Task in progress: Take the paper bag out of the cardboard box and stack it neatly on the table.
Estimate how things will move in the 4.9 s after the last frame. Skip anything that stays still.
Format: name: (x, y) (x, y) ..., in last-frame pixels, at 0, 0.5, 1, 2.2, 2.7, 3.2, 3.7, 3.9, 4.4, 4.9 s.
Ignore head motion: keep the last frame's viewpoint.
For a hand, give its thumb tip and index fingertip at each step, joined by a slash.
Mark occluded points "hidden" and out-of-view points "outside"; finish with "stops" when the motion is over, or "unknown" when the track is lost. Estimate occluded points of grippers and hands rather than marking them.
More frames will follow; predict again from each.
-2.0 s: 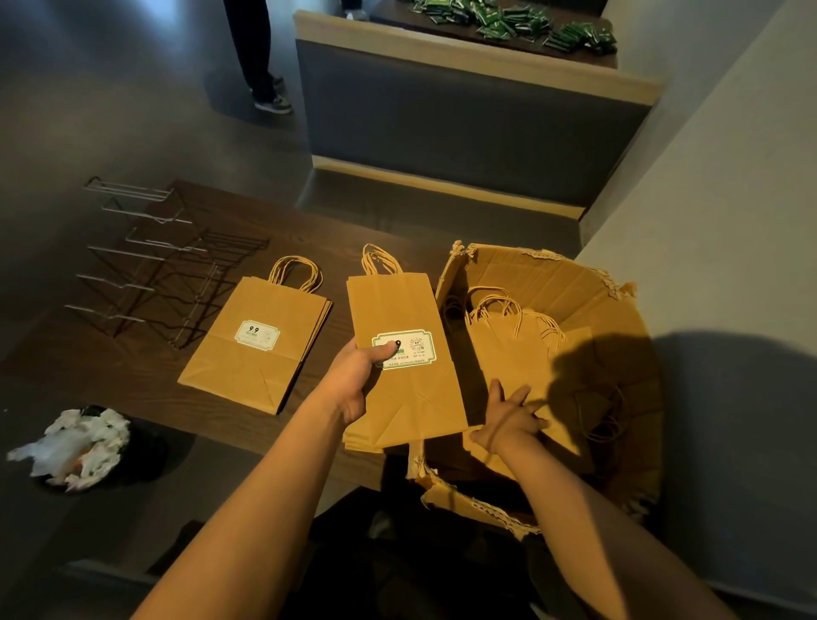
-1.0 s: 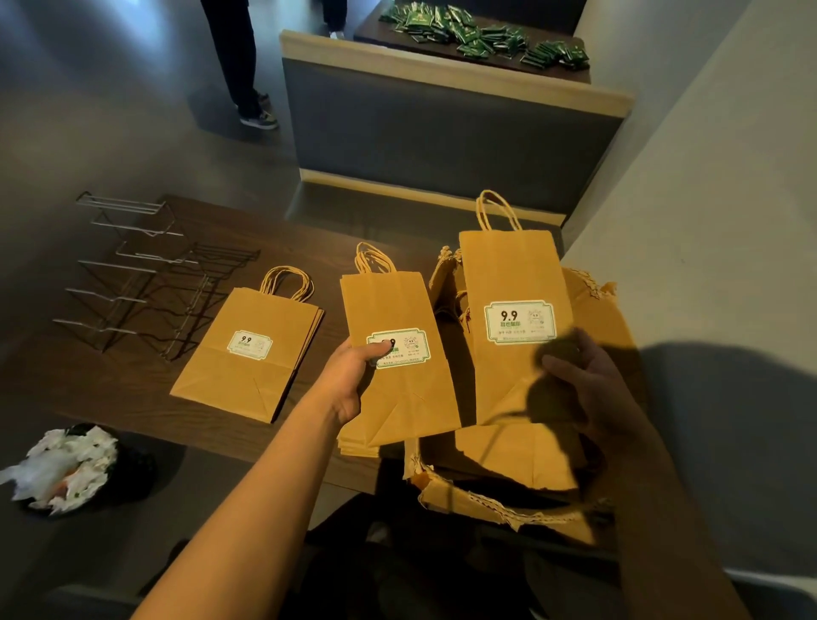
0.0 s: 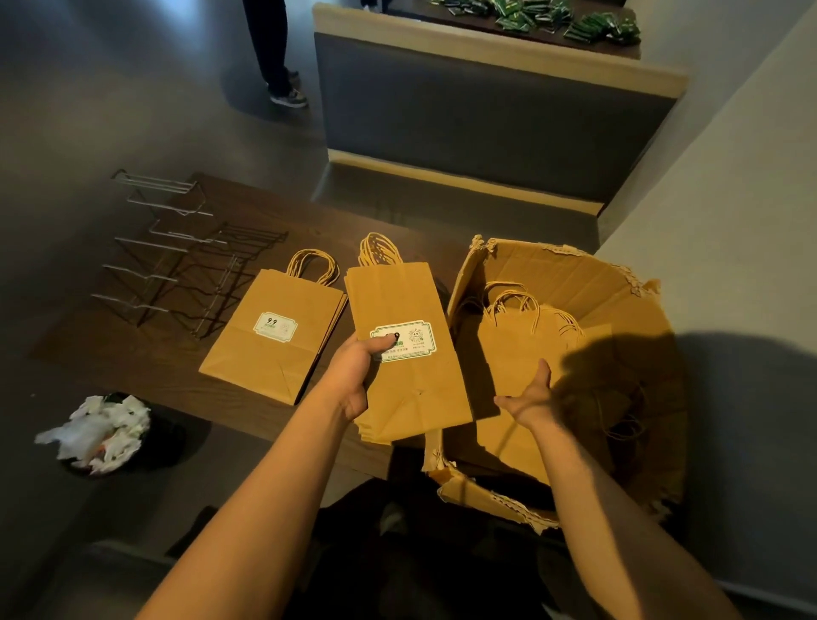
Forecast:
narrow brown paper bag with label: (406, 345) (422, 344) (410, 336) (375, 352) (404, 411) stops
wide brown paper bag with label: (523, 377) (521, 381) (517, 386) (517, 386) (517, 386) (513, 386) (478, 323) (442, 308) (393, 303) (409, 298)
left hand: (397, 345)/(398, 332) (406, 347)/(405, 334) (397, 337)/(393, 315) (397, 393)/(401, 369) (409, 337)/(419, 322) (440, 335)/(453, 327) (450, 322)/(464, 311) (408, 310)/(414, 291) (364, 308)/(366, 287) (379, 298)/(380, 279)

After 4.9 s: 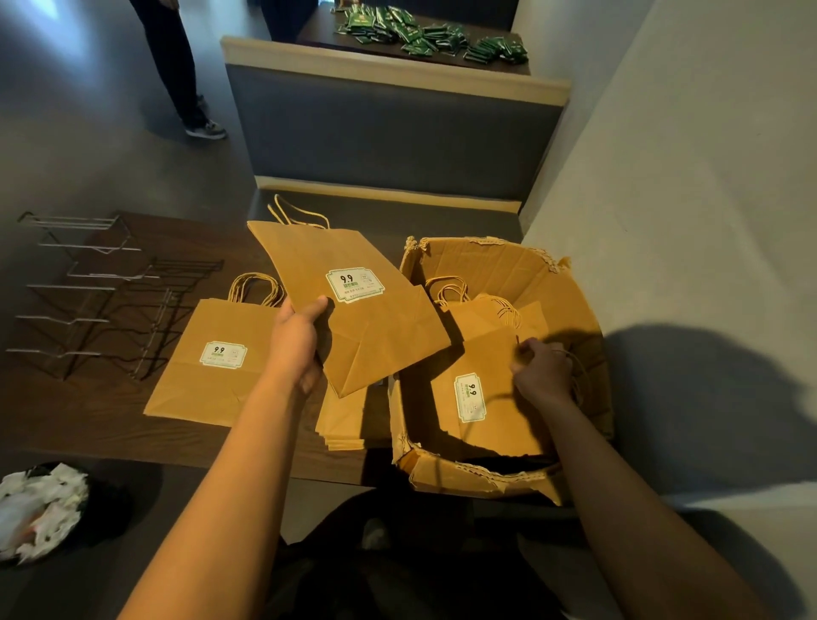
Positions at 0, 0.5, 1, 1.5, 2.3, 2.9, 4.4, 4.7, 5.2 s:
wide brown paper bag with label: (355, 297) (356, 291) (358, 263) hidden hidden hidden hidden hidden hidden
wide brown paper bag with label: (485, 394) (554, 247) (422, 329) (410, 334) (367, 327) (374, 340) hidden hidden hidden
wide brown paper bag with label: hidden (488, 375) (488, 375) (488, 375) (488, 375) (499, 351) (375, 338) stops
left hand: (326, 301)/(324, 282) (328, 295)/(322, 276) (354, 286)/(382, 294) (365, 336)/(375, 314) (322, 330)/(322, 303) (327, 347)/(321, 320) (333, 346)/(331, 323) stops
right hand: (516, 362)/(522, 347) (577, 196)/(568, 195) (405, 223)/(395, 227) (380, 250)/(375, 225) (492, 381)/(531, 341) (521, 337)/(529, 329) (432, 306)/(435, 318) (482, 361)/(497, 351) (471, 370)/(507, 362)

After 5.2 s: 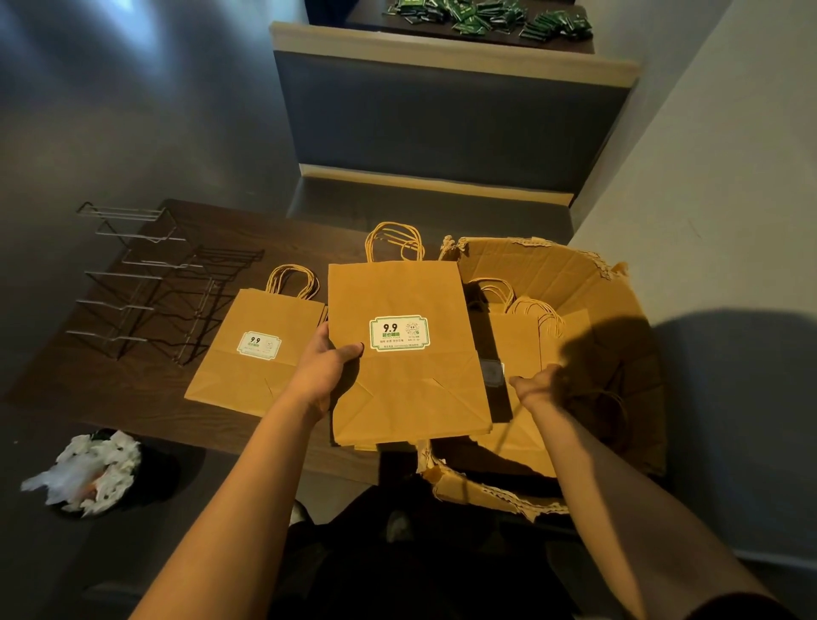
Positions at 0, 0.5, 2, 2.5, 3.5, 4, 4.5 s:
wide brown paper bag with label: (502, 378) (510, 371) (341, 329) (254, 326) (254, 350) stops
wide brown paper bag with label: hidden hidden hidden hidden hidden (514, 410) (513, 392)
left hand: (360, 351)/(357, 324) (364, 344)/(361, 326) (292, 321)/(293, 312) (194, 365)/(193, 350) (258, 306)/(265, 303) (442, 357)/(451, 353) (435, 353)/(441, 348)
right hand: (506, 380)/(547, 373) (526, 370)/(544, 360) (380, 319)/(392, 297) (280, 327)/(288, 314) (332, 285)/(320, 281) (532, 426)/(564, 395) (549, 377)/(555, 350)

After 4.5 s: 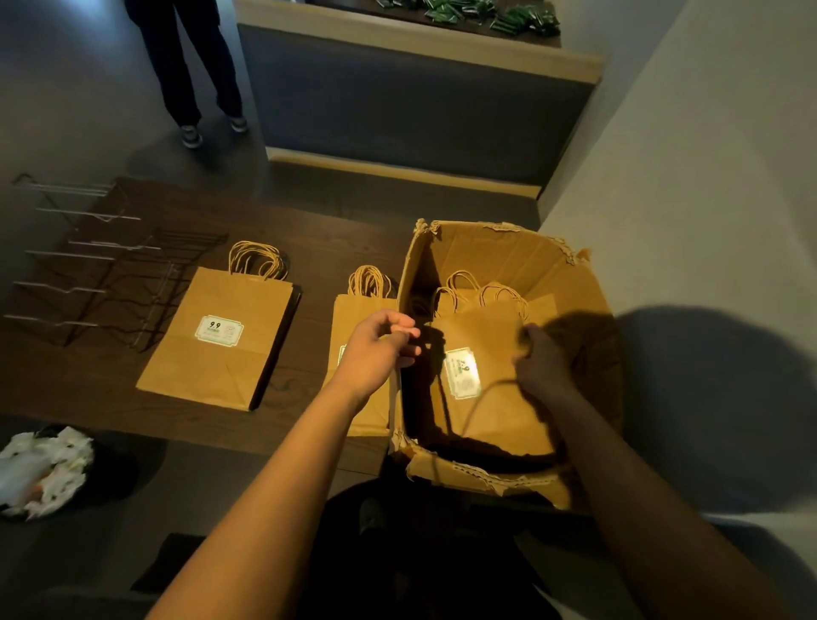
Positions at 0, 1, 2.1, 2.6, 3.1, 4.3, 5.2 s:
wide brown paper bag with label: (483, 373) (405, 255) (384, 278) (354, 356) hidden hidden hidden
wide brown paper bag with label: hidden (501, 369) (494, 316) (384, 307) (374, 316) (342, 319) (354, 306)
narrow brown paper bag with label: hidden hidden hidden hidden hidden (509, 339) (495, 363)
left hand: (407, 333)/(413, 329) (380, 280)/(389, 260) (369, 298)/(368, 263) (324, 295)/(359, 299) (322, 323)/(324, 308) (298, 332)/(291, 310) (312, 320)/(305, 300)
right hand: (516, 358)/(523, 332) (542, 264)/(550, 250) (523, 285)/(536, 262) (357, 296)/(369, 280) (504, 313)/(500, 310) (526, 335)/(527, 333) (510, 376)/(527, 365)

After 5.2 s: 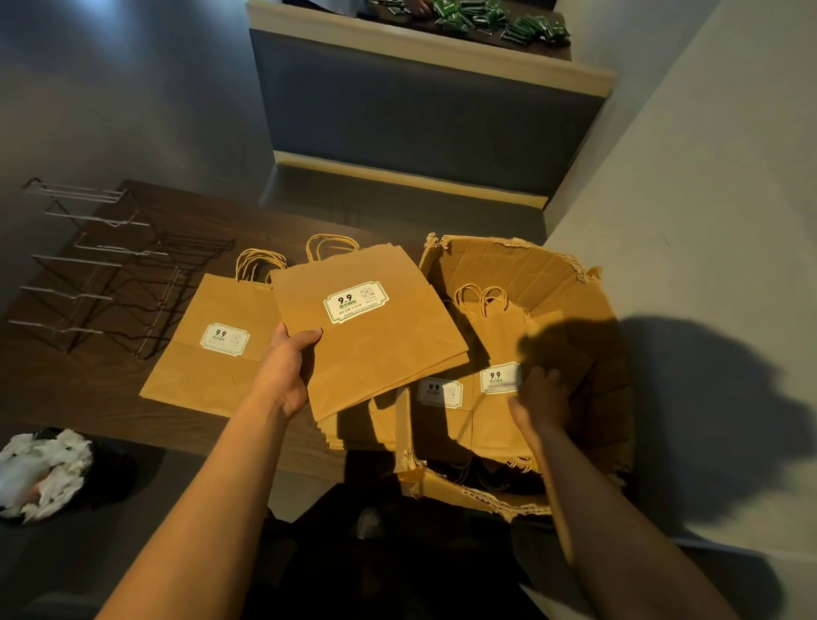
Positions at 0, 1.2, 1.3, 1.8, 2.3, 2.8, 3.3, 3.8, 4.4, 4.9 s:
wide brown paper bag with label: (364, 322) (351, 308) (343, 303) (236, 296) (218, 339) (239, 329) (231, 344) (222, 344) stops
narrow brown paper bag with label: (503, 380) (520, 335) (510, 307) (340, 335) (358, 368) (361, 388) stops
narrow brown paper bag with label: (442, 394) (442, 394) (442, 394) hidden hidden hidden hidden hidden (441, 391) (455, 378)
left hand: (321, 335)/(314, 314) (306, 323)/(297, 304) (297, 316)/(288, 299) (189, 321)/(177, 302) (160, 353)/(150, 336) (158, 339)/(160, 340) (159, 383)/(158, 375) (176, 328)/(183, 334) (366, 319)/(374, 320) (434, 329)/(432, 309)
right hand: (518, 394)/(534, 383) (518, 353)/(529, 325) (509, 324)/(524, 295) (348, 341)/(375, 284) (334, 365)/(345, 341) (253, 333)/(269, 313) (257, 381)/(271, 372) (263, 308)/(266, 300) (457, 393)/(472, 376) (450, 381)/(468, 363)

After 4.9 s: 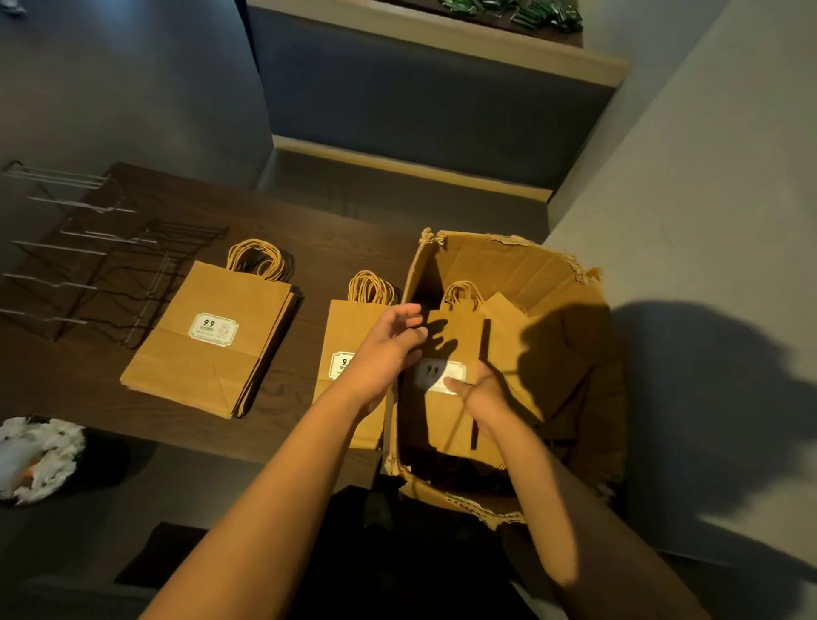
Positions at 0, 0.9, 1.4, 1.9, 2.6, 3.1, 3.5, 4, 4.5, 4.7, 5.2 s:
narrow brown paper bag with label: (447, 378) (380, 294) (370, 316) (359, 357) hidden hidden hidden hidden hidden hidden hidden
narrow brown paper bag with label: hidden (476, 400) (498, 372) (418, 352) (371, 366) (375, 359) (378, 329) (317, 293) hidden hidden hidden
narrow brown paper bag with label: hidden hidden hidden hidden (480, 391) (477, 385) (485, 323) (379, 337) (386, 340) (372, 342) (364, 346)
narrow brown paper bag with label: hidden hidden hidden hidden hidden hidden hidden hidden (471, 411) (468, 401) (450, 401)
left hand: (424, 330)/(424, 310) (378, 325)/(375, 293) (356, 334)/(320, 271) (376, 331)/(376, 312) (355, 368)/(343, 346) (357, 373)/(359, 350) (370, 338)/(365, 308) (365, 331)/(365, 315) (379, 343)/(373, 320) (362, 339)/(356, 318) (355, 345)/(351, 326)
right hand: (443, 381)/(461, 363) (452, 447)/(483, 379) (521, 398)/(510, 391) (455, 394)/(446, 370) (457, 423)/(492, 372) (478, 396)/(495, 376) (493, 328)/(493, 305) (382, 347)/(383, 316) (449, 334)/(445, 335) (467, 398)/(487, 375) (457, 397)/(465, 381)

